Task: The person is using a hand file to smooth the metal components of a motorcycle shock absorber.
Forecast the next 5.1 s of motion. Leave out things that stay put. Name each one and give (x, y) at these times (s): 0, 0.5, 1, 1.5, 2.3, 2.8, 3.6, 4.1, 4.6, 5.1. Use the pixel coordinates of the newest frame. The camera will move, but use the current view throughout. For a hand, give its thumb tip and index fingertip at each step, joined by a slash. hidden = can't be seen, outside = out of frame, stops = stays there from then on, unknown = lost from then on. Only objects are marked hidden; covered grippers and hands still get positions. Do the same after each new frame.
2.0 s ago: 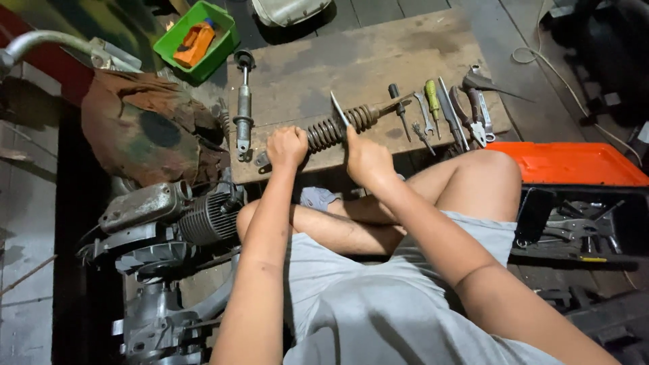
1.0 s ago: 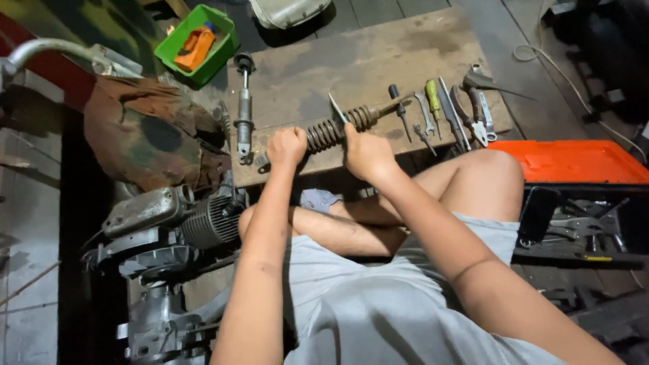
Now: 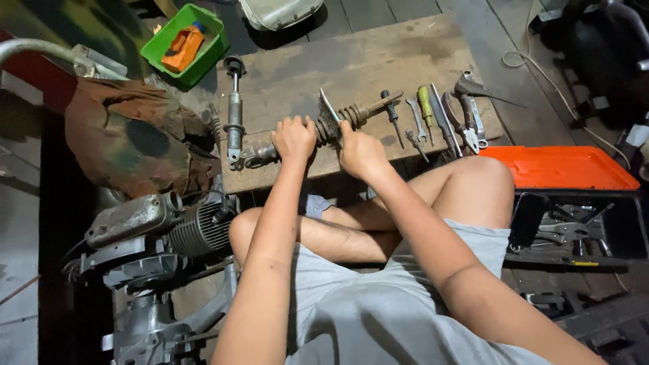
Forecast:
wire brush with red handle: (334, 115) (335, 116) (336, 118) (337, 118) (343, 122) (313, 131) (315, 136) (314, 130) (315, 132) (320, 126)
left hand: (307, 117)/(301, 127) (310, 117)/(301, 127) (316, 122)/(303, 130) (321, 153)/(300, 131) (319, 160)/(297, 144) (318, 162)/(301, 147) (319, 161)/(302, 145) (322, 160)/(302, 146) (319, 163)/(301, 145) (323, 159)/(303, 143)
right hand: (349, 145)/(347, 124) (349, 149)/(346, 125) (352, 149)/(347, 126) (353, 153)/(348, 129) (358, 155)/(358, 132) (327, 158)/(327, 150) (337, 163)/(331, 148) (333, 160)/(328, 142) (334, 158)/(330, 141) (334, 158)/(335, 137)

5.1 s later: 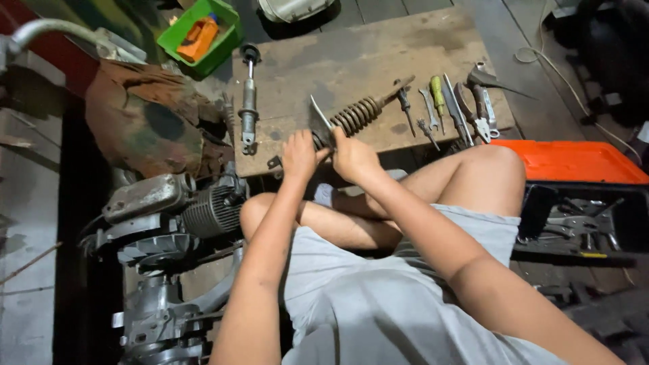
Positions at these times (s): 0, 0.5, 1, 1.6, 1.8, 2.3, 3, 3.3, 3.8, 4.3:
wire brush with red handle: (326, 121) (327, 121) (332, 119) (330, 120) (326, 110) (327, 112) (331, 125) (325, 104) (327, 116) (332, 118)
left hand: (328, 155)/(309, 138) (324, 154)/(304, 140) (324, 153)/(303, 141) (321, 152)/(302, 139) (323, 143)/(308, 127) (306, 116)/(304, 128) (305, 120)/(305, 132) (309, 116)/(305, 125) stops
right hand: (339, 152)/(340, 131) (345, 151)/(342, 129) (350, 150)/(345, 131) (348, 149)/(341, 130) (339, 140)/(338, 120) (341, 142)/(335, 123) (349, 157)/(340, 136) (341, 135)/(336, 115) (344, 147)/(338, 125) (347, 152)/(346, 129)

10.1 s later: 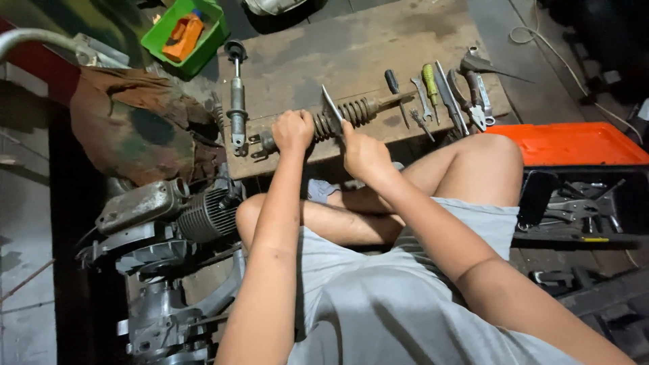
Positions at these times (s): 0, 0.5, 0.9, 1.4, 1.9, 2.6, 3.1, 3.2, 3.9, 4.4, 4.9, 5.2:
left hand: (303, 112)/(301, 122) (302, 114)/(301, 123) (301, 114)/(302, 122) (304, 117)/(304, 124) (306, 115)/(305, 124) (313, 106)/(313, 116) (314, 108)/(313, 119) (314, 107)/(313, 118) (316, 109)/(315, 117) stops

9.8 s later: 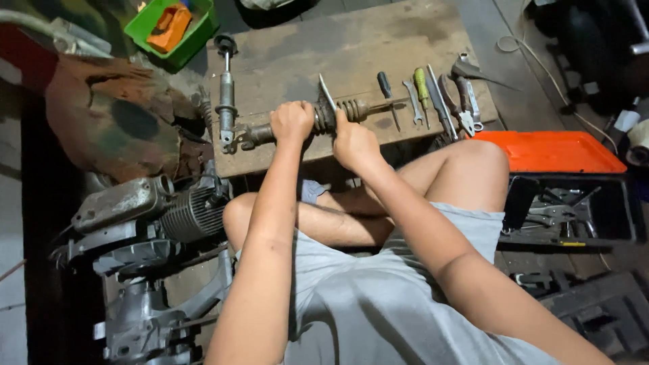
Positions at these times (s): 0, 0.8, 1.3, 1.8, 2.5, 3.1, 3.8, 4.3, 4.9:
rusty shock absorber with coil spring: (320, 120) (319, 122) (323, 124) (314, 122) (396, 98) stops
wire brush with red handle: (331, 101) (344, 107) (350, 102) (360, 111) stops
left hand: (303, 103)/(302, 113) (305, 104)/(303, 113) (312, 107)/(298, 114) (353, 107)/(348, 111) (372, 161)/(372, 160) (384, 157)/(384, 154) (399, 149)/(398, 148) (389, 181)/(375, 179) (394, 175)/(380, 177)
right hand: (344, 135)/(342, 112) (354, 132)/(353, 116) (360, 115)/(363, 107) (376, 139)/(376, 141) (402, 162)/(389, 159) (414, 152)/(404, 150) (414, 158)/(416, 155) (406, 167)/(409, 165) (406, 153)/(409, 154)

